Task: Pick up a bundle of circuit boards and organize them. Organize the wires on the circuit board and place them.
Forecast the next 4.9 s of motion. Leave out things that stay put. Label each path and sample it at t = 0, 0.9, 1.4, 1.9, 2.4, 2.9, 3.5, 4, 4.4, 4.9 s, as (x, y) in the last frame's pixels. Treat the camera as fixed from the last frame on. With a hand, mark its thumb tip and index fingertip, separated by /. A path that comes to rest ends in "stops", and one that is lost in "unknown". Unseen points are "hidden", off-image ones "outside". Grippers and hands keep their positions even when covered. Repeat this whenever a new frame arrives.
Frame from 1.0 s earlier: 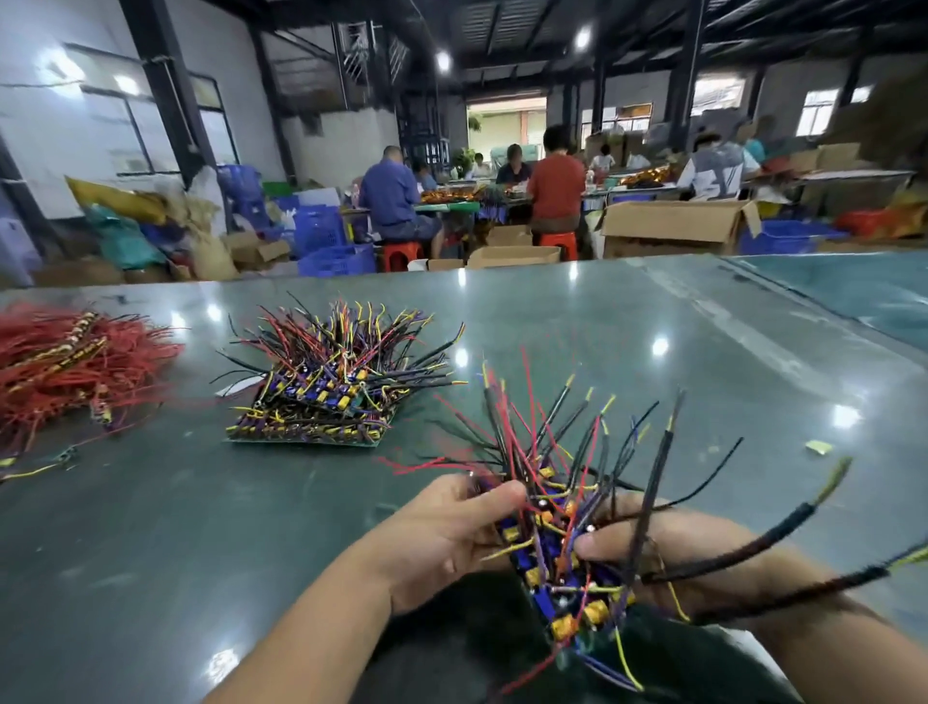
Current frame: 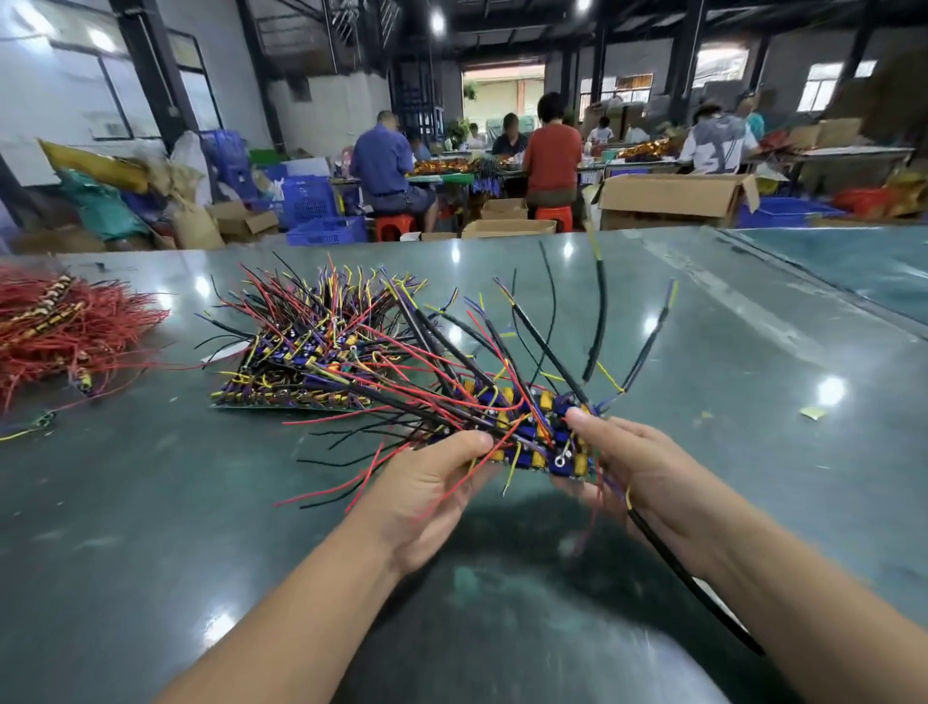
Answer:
large circuit board panel with wires: (493, 424) (499, 425) (494, 415) (393, 380) (291, 338) (321, 383) stops
small section of joined circuit boards with wires: hidden hidden hidden (606, 396) (617, 385) (545, 387) (546, 431) (561, 450) (554, 447) (559, 428)
left hand: (488, 443)/(491, 445) (475, 407)/(494, 405) (472, 409)/(493, 405) (396, 366)/(421, 357) (341, 293)/(321, 313) (513, 412)/(531, 397) (515, 437)/(521, 420) (525, 446)/(545, 437) (526, 444)/(543, 435) (514, 426)/(541, 423)
right hand: (566, 423)/(537, 428) (579, 421)/(541, 421) (578, 415)/(540, 416) (629, 380)/(599, 373) (635, 378)/(608, 377) (544, 434)/(531, 412) (564, 440)/(534, 422) (557, 456)/(524, 441) (549, 451)/(533, 438) (566, 436)/(541, 424)

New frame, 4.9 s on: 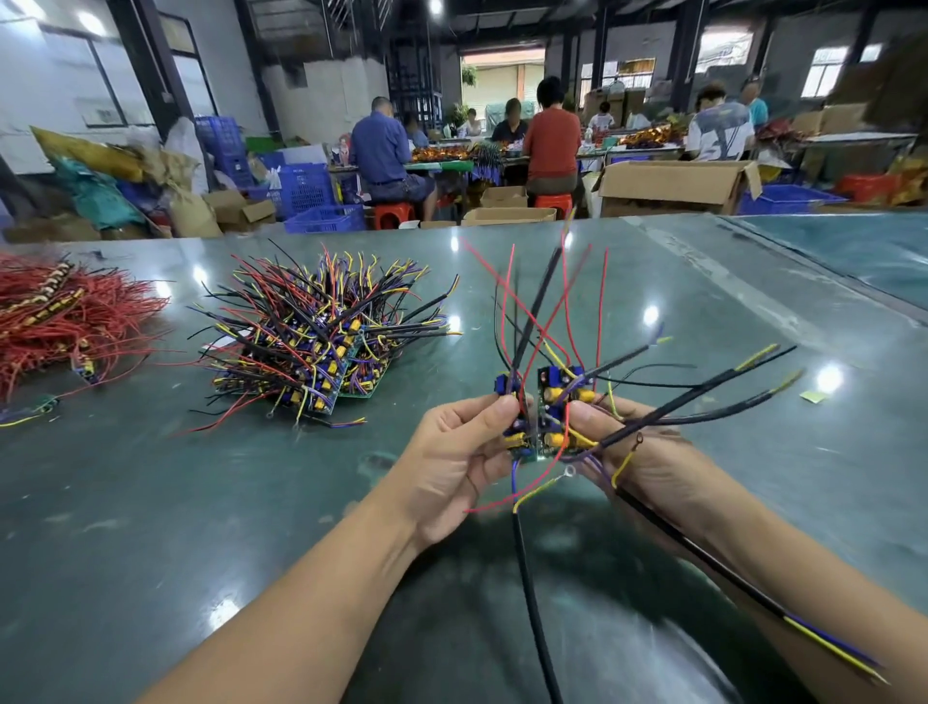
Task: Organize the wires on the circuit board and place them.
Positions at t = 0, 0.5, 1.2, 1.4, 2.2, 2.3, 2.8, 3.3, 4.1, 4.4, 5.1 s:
small section of joined circuit boards with wires: (563, 406) (578, 402) (491, 391) stops
single small circuit board with black cable: (516, 433) (420, 385) (337, 319) (409, 331) (555, 407) (557, 411) (563, 420) (574, 411) (528, 424) (542, 415) (548, 419)
single small circuit board with black cable: (509, 389) (383, 366) (301, 337) (378, 349) (515, 412) (515, 415) (524, 423) (465, 426) (465, 432) stops
left hand: (517, 407)/(543, 404) (403, 362)/(398, 360) (313, 329)/(293, 336) (401, 347)/(401, 344) (531, 424)/(524, 401) (529, 423)/(524, 397) (526, 434)/(544, 406) (479, 404)/(444, 455) (480, 373)/(481, 452) (396, 356)/(443, 400) (395, 376)/(437, 372)
right hand: (569, 417)/(544, 406) (579, 421)/(562, 413) (542, 448)/(520, 437) (566, 415)/(543, 406) (552, 406)/(538, 408) (554, 406)/(541, 413) (569, 405)/(545, 413) (570, 403)/(556, 398) (539, 424)/(516, 414) (547, 421)/(528, 410) (545, 420)/(536, 411)

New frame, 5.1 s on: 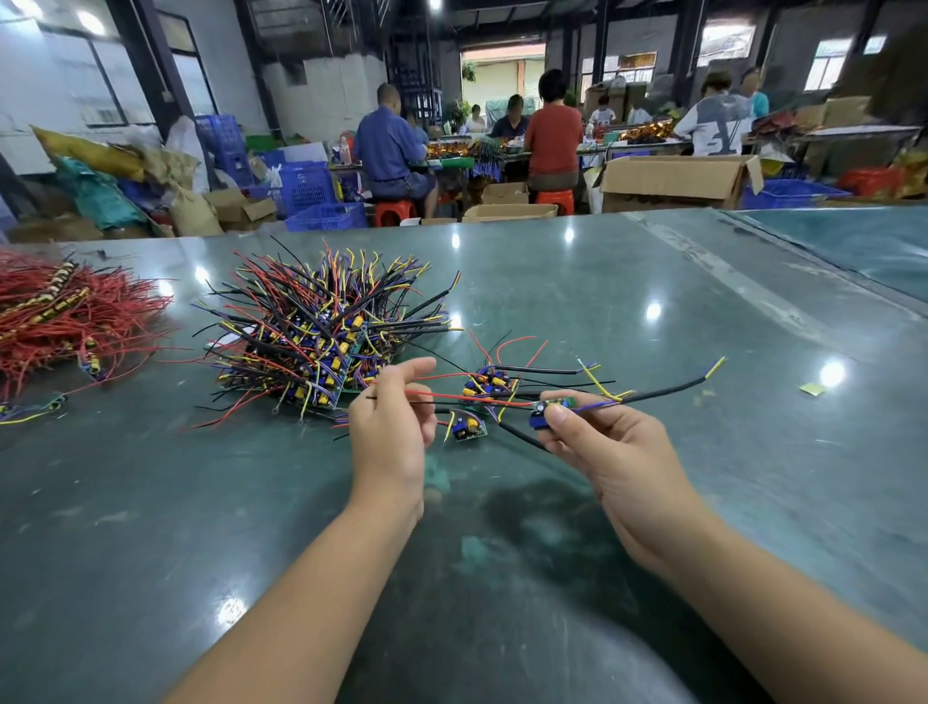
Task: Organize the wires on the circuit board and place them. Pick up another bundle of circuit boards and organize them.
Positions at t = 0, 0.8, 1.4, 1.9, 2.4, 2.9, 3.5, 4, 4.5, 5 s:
single small circuit board with black cable: (550, 412) (526, 406) (498, 404) (505, 402) (511, 411) (498, 419) (476, 411) (489, 415) (484, 398) (497, 417)
left hand: (398, 371)/(439, 367) (518, 402)/(526, 396) (512, 399)/(509, 384) (514, 404)/(520, 389) (512, 402)/(527, 393) (525, 434)/(517, 409) (492, 425)/(486, 398) (504, 425)/(503, 402) (494, 409)/(496, 386) (521, 424)/(518, 408)
right hand: (546, 413)/(537, 404) (555, 390)/(543, 424) (561, 418)/(563, 407) (557, 431)/(558, 416) (559, 406)/(568, 398) (550, 427)/(558, 418) (620, 366)/(598, 367) (682, 341)/(635, 388) (682, 343)/(678, 389) (547, 417)/(544, 363)

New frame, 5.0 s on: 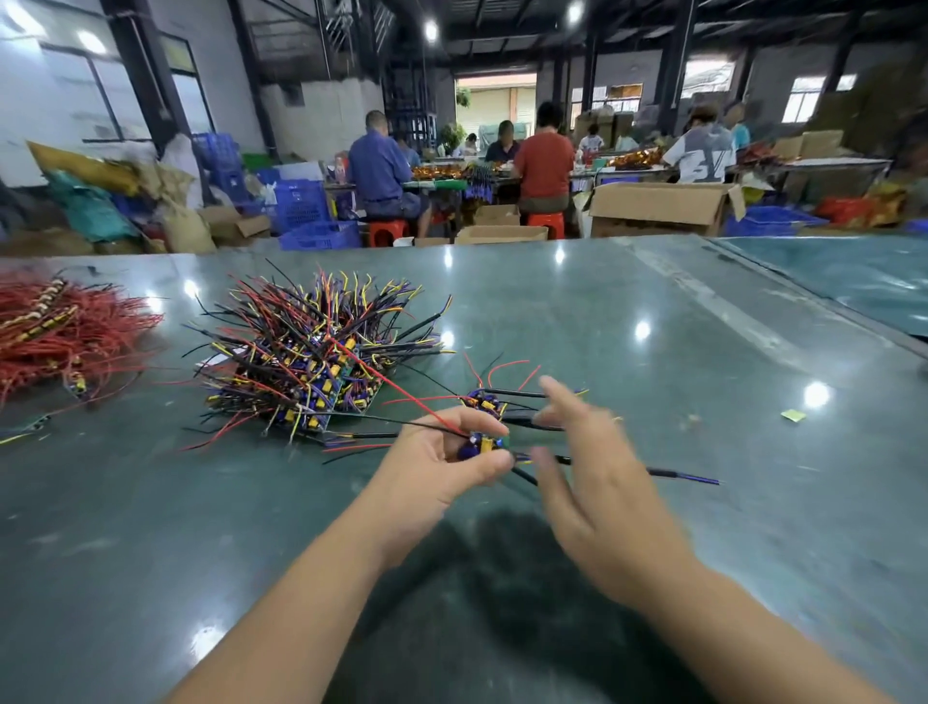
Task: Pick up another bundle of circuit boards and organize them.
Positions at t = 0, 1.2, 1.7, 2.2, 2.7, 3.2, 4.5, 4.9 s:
single small circuit board with black cable: (486, 446) (501, 454) (789, 360) (796, 402) stops
single small circuit board with black cable: hidden (455, 451) (455, 451) (455, 451) (456, 447) (459, 376) (524, 459) (537, 486)
left hand: (509, 451)/(507, 435) (367, 372)/(394, 378) (400, 382)/(421, 372) (422, 402)/(441, 393) (438, 451)/(449, 434) (454, 396)/(448, 397) (557, 479)/(539, 439) (527, 455)/(532, 459)
right hand: (535, 445)/(532, 391) (545, 466)/(555, 505) (816, 364)/(810, 399) (592, 390)/(587, 371) (492, 425)/(486, 393) (510, 479)/(489, 456) (566, 417)/(566, 422) (548, 425)/(558, 427)

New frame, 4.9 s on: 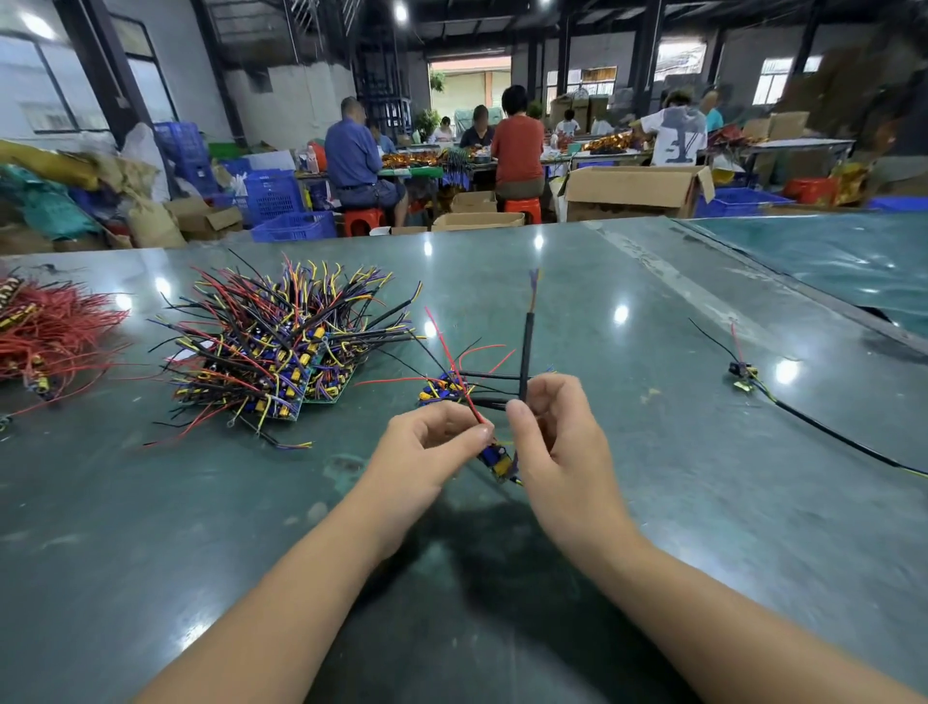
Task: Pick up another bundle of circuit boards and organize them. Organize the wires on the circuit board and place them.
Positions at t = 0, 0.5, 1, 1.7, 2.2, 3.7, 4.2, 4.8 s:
single small circuit board with black cable: (496, 459) (472, 440) (481, 440) (472, 466) (470, 464) (464, 425) (455, 414) (467, 442)
left hand: (489, 431)/(494, 434) (462, 407)/(467, 410) (473, 411)/(476, 419) (479, 431)/(486, 427) (445, 391)/(459, 387) (450, 403)/(461, 404) (448, 388)/(464, 396) (489, 419)/(496, 422)
right hand: (507, 400)/(514, 401) (489, 453)/(500, 462) (486, 426)/(466, 432) (469, 463)/(474, 465) (470, 461)/(467, 457) (488, 432)/(491, 426) (509, 421)/(509, 416) (493, 421)/(502, 428)

